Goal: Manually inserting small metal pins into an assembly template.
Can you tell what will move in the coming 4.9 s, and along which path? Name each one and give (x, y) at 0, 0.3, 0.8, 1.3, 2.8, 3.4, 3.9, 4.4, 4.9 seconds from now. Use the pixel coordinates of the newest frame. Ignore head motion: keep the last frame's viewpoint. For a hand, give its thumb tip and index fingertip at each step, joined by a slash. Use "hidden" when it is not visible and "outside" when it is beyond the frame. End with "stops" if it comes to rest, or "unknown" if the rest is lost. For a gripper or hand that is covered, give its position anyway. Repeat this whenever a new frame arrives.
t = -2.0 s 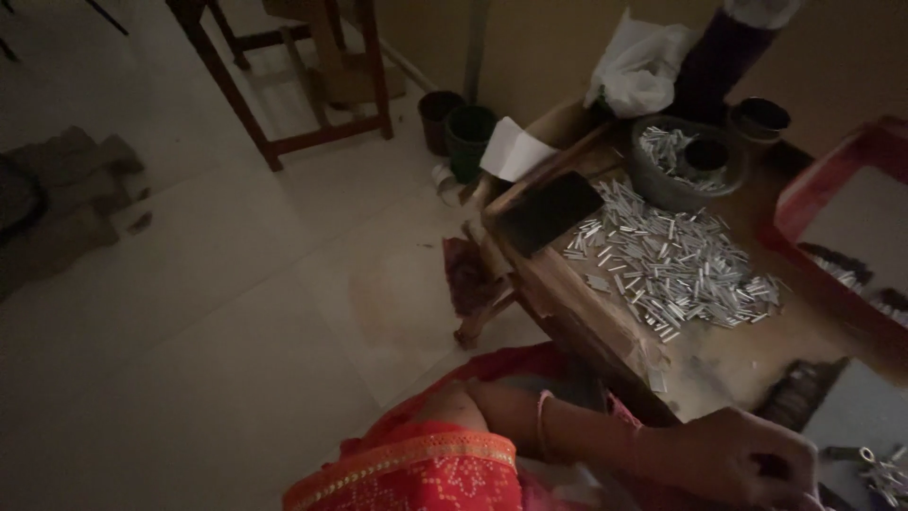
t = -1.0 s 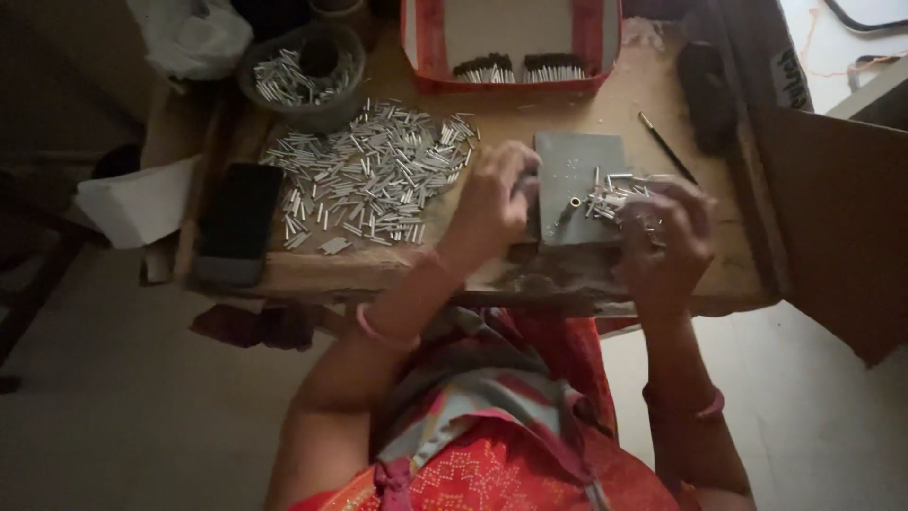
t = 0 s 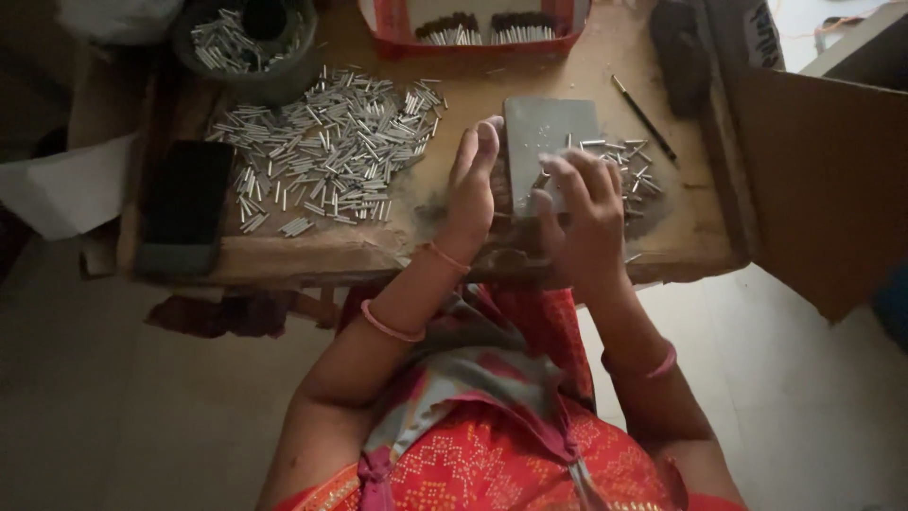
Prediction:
left hand: (482, 128)/(504, 118) (472, 138)/(498, 130) (491, 173)/(491, 165) (496, 212)/(496, 199) (429, 184)/(438, 155) (431, 188)/(427, 169) (533, 234)/(546, 225) (556, 259)/(566, 244) (562, 284)/(566, 278)
right hand: (542, 187)/(545, 166) (548, 178)/(546, 158) (510, 202)/(508, 186) (508, 211)/(509, 202) (534, 240)/(539, 235) (537, 236)/(542, 229) (561, 242)/(555, 240) (577, 247)/(569, 250) (576, 292)/(576, 278)

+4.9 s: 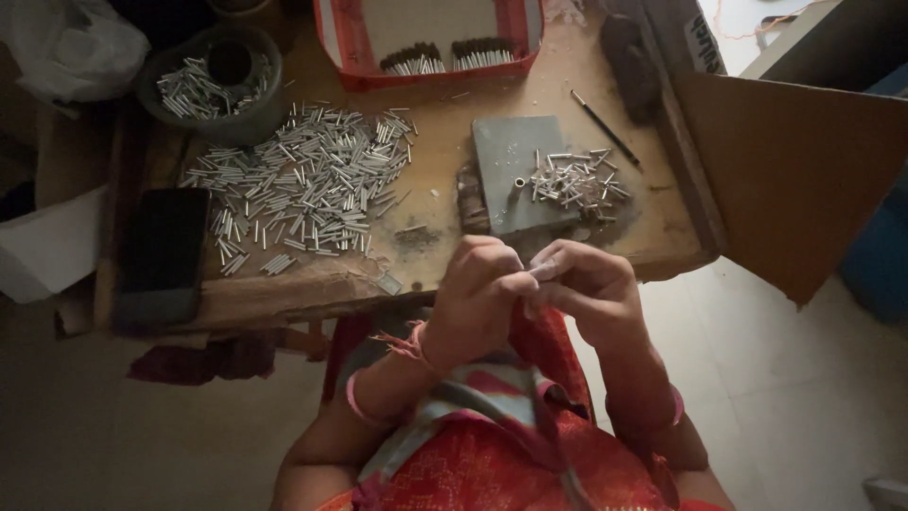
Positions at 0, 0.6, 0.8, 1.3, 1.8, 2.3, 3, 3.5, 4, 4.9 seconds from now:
small silver metal tube: (529, 271) (533, 271) (531, 276) (534, 274) (535, 281) (541, 291) (542, 296) (545, 299) (543, 290) hidden
left hand: (529, 288)/(530, 281) (526, 277)/(517, 272) (526, 282)/(517, 276) (528, 283)/(517, 279) (530, 286)/(521, 282) (533, 290)/(526, 295) (543, 304)/(525, 299) (543, 297)/(528, 305) (545, 300)/(531, 297) (526, 272)/(514, 282)
right hand: (544, 294)/(542, 280) (557, 279)/(554, 269) (554, 283)/(551, 273) (542, 281)/(547, 273) (549, 285)/(550, 272) (549, 292)/(558, 282) (542, 301)/(555, 292) (547, 301)/(557, 294) (547, 297)/(557, 287) (526, 282)/(530, 263)

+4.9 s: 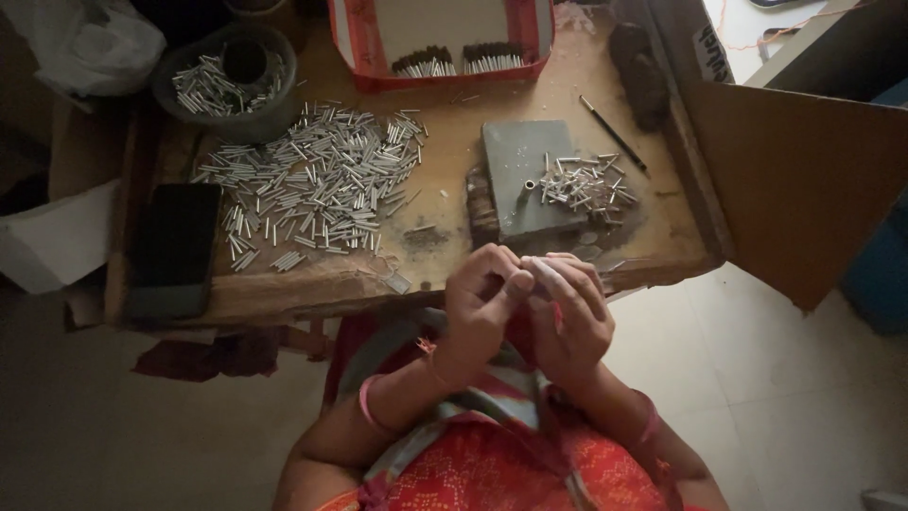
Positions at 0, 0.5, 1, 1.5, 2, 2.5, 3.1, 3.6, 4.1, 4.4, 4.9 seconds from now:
left hand: (530, 277)/(519, 287) (482, 190)/(483, 157) (487, 167)/(482, 165) (451, 165)/(470, 160) (470, 224)/(470, 207) (484, 245)/(488, 215) (505, 253)/(502, 248) (479, 240)/(480, 239) (425, 230)/(429, 210) (487, 257)/(500, 237) (521, 260)/(525, 248)
right hand: (531, 288)/(536, 268) (575, 197)/(581, 185) (490, 244)/(490, 227) (484, 218)/(480, 207) (483, 215)/(483, 206) (519, 234)/(515, 229) (507, 289)/(511, 270) (518, 266)/(521, 261) (513, 266)/(514, 259) (520, 263)/(524, 256) (551, 252)/(544, 256)

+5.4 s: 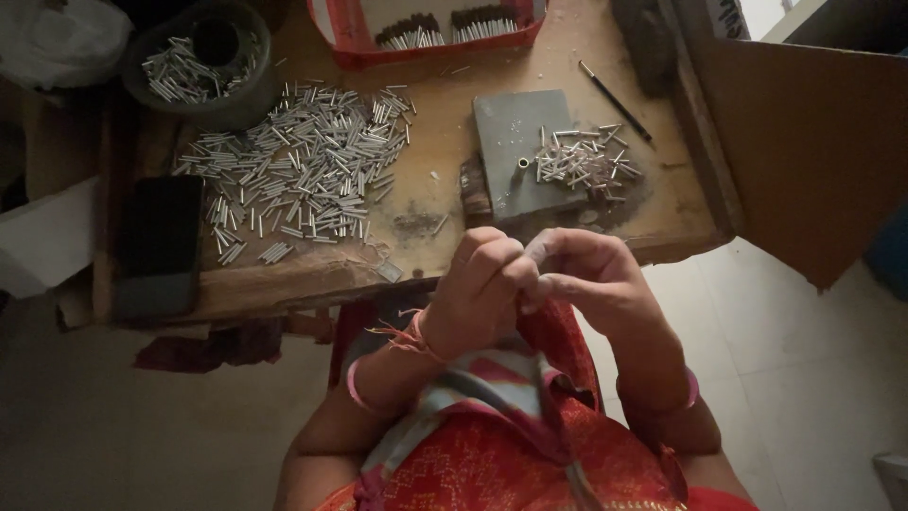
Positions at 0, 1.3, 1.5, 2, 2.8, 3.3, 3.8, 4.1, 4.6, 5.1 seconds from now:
small silver metal tube: hidden (537, 263) (540, 270) (549, 280) stops
left hand: (533, 280)/(529, 266) (532, 273)/(521, 269) (532, 275)/(519, 270) (537, 279)/(531, 280) stops
right hand: (552, 275)/(536, 262) (544, 272)/(551, 260) (545, 276)/(554, 248) (549, 281)/(559, 254) (546, 284)/(558, 275) (547, 290)/(556, 281) stops

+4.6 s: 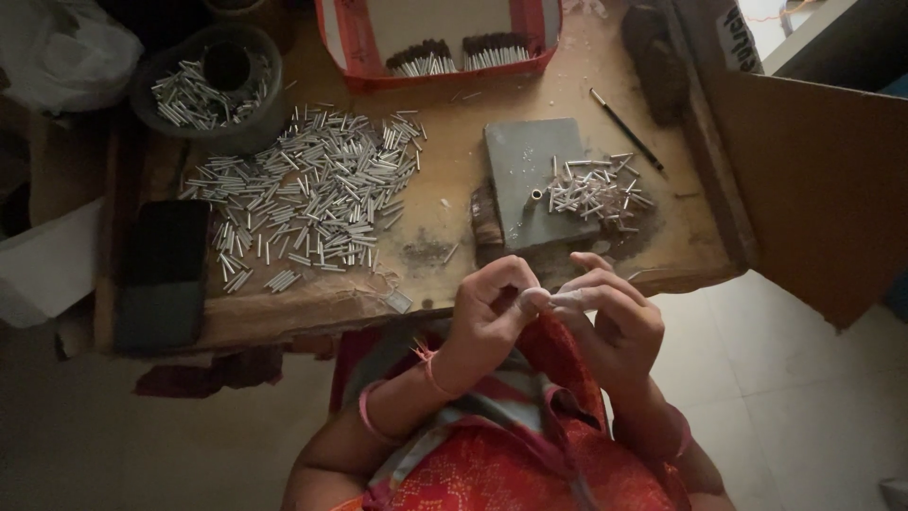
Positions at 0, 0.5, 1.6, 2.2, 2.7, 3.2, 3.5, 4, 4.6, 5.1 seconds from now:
small silver metal tube: (548, 299) (552, 297) (557, 297) (543, 285) (535, 281) hidden hidden hidden hidden hidden
left hand: (547, 292)/(537, 301) (550, 299)/(536, 300) (554, 298)/(543, 305) (542, 286)/(530, 287) (532, 284)/(521, 286) (547, 301)/(531, 300) (533, 281)/(523, 286) (493, 256)/(485, 260) (486, 255)/(484, 239) (474, 248)/(460, 191)
right hand: (552, 304)/(562, 301) (558, 304)/(566, 300) (566, 298)/(574, 295) (553, 305)/(557, 282) (555, 310)/(552, 277) (562, 298)/(557, 293) (546, 289)/(542, 271) (552, 277)/(551, 272) (560, 246)/(565, 245) (533, 211)/(533, 209)

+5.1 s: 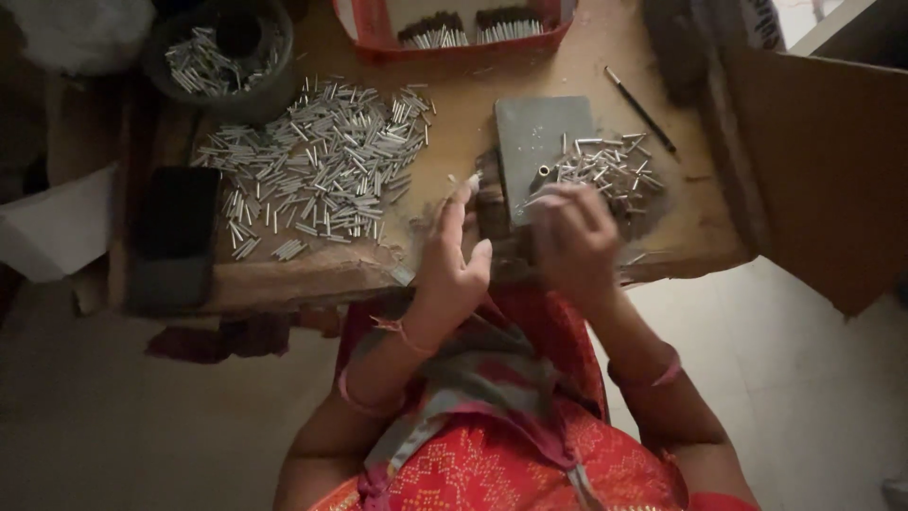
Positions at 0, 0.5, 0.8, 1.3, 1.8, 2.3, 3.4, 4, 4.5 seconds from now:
left hand: (482, 241)/(470, 183) (466, 221)/(474, 201) (483, 224)/(482, 205) (509, 266)/(522, 225) (517, 266)/(517, 263) (532, 281)/(531, 280) (412, 198)/(417, 190) (390, 184)/(391, 179) (391, 186)/(392, 185)
right hand: (543, 205)/(543, 203) (497, 223)/(496, 211) (495, 220)/(494, 208) (543, 246)/(538, 242) (537, 309)/(536, 303) (534, 291)/(545, 280) (578, 239)/(582, 232) stops

